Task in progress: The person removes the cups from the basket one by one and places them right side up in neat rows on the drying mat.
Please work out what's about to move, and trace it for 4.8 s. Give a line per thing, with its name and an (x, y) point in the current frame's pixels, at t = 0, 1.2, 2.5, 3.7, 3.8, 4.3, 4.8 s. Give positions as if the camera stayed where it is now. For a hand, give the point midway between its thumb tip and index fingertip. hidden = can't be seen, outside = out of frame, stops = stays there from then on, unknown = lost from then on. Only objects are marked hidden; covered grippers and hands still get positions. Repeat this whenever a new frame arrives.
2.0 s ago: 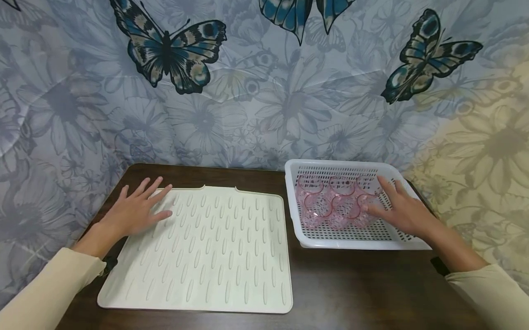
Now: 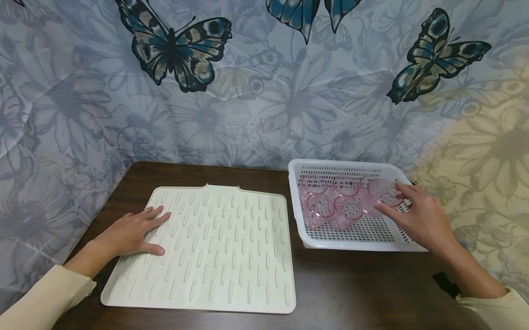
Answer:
clear pink cup: (379, 197) (277, 256) (279, 267) stops
clear pink cup: (371, 188) (371, 188) hidden (370, 190) (370, 189) (370, 187) (369, 165)
right hand: (394, 196) (286, 259) (340, 184) (382, 182) (382, 184) (384, 181) (381, 158)

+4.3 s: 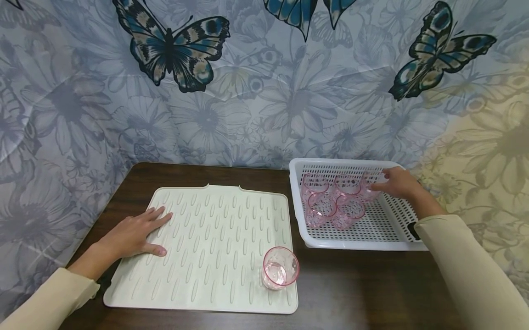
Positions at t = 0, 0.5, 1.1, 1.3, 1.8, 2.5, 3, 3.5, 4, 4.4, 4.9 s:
clear pink cup: (373, 185) (371, 163) (320, 168) (303, 178) (280, 205) (270, 222) stops
right hand: (387, 180) (383, 156) (331, 164) (315, 174) (288, 204) (278, 222) (277, 219) (312, 193) (342, 197) (354, 205) (353, 207)

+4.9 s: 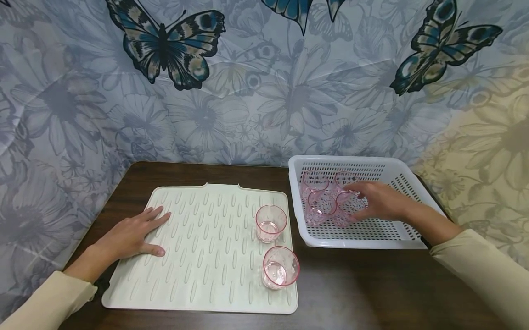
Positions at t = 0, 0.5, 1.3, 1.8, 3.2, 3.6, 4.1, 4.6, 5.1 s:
clear pink cup: (349, 208) (352, 209) (353, 187) (326, 184) (231, 271) stops
right hand: (354, 205) (355, 202) (361, 181) (332, 179) (233, 274) (234, 268) (293, 179) (340, 172) (352, 183)

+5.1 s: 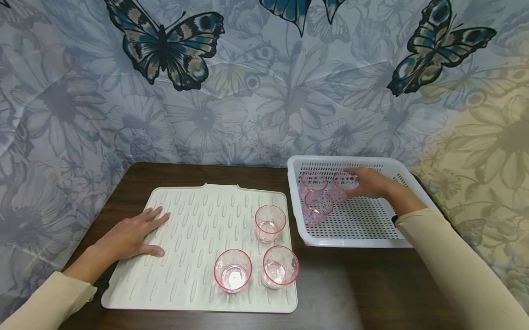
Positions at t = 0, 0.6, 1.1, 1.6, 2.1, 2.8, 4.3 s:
clear pink cup: (343, 186) (342, 179) (340, 156) (307, 163) (273, 182) (238, 210) (236, 221)
right hand: (350, 182) (352, 174) (347, 152) (317, 157) (281, 179) (244, 207) (242, 210)

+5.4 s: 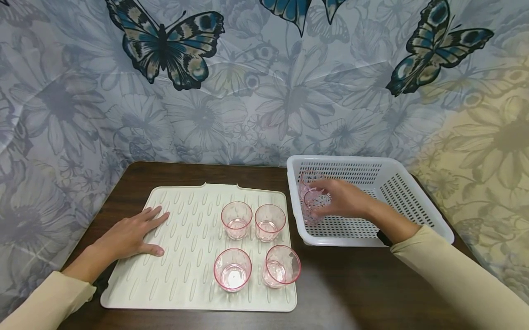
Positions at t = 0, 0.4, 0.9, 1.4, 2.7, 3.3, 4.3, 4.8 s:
clear pink cup: (316, 205) (318, 205) (318, 205) (317, 201) (253, 201) (207, 244) (186, 259) (190, 259)
right hand: (318, 201) (324, 204) (325, 204) (327, 198) (261, 202) (216, 245) (194, 262) (198, 260)

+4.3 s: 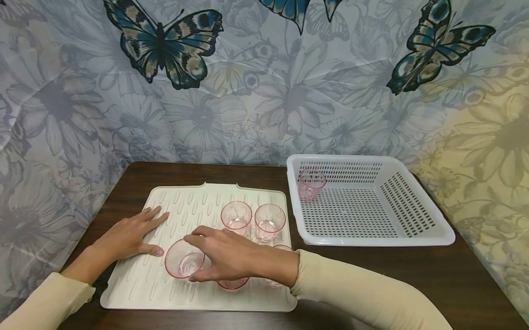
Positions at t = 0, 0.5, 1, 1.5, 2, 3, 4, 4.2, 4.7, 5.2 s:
clear pink cup: (311, 184) (311, 184) (311, 184) (311, 184) (311, 184) (311, 184) (314, 164) (310, 159) (285, 160) (249, 173)
right hand: (193, 262) (197, 260) (202, 233) (253, 182) (299, 168) (317, 180) (322, 154) (317, 150) (293, 152) (254, 165)

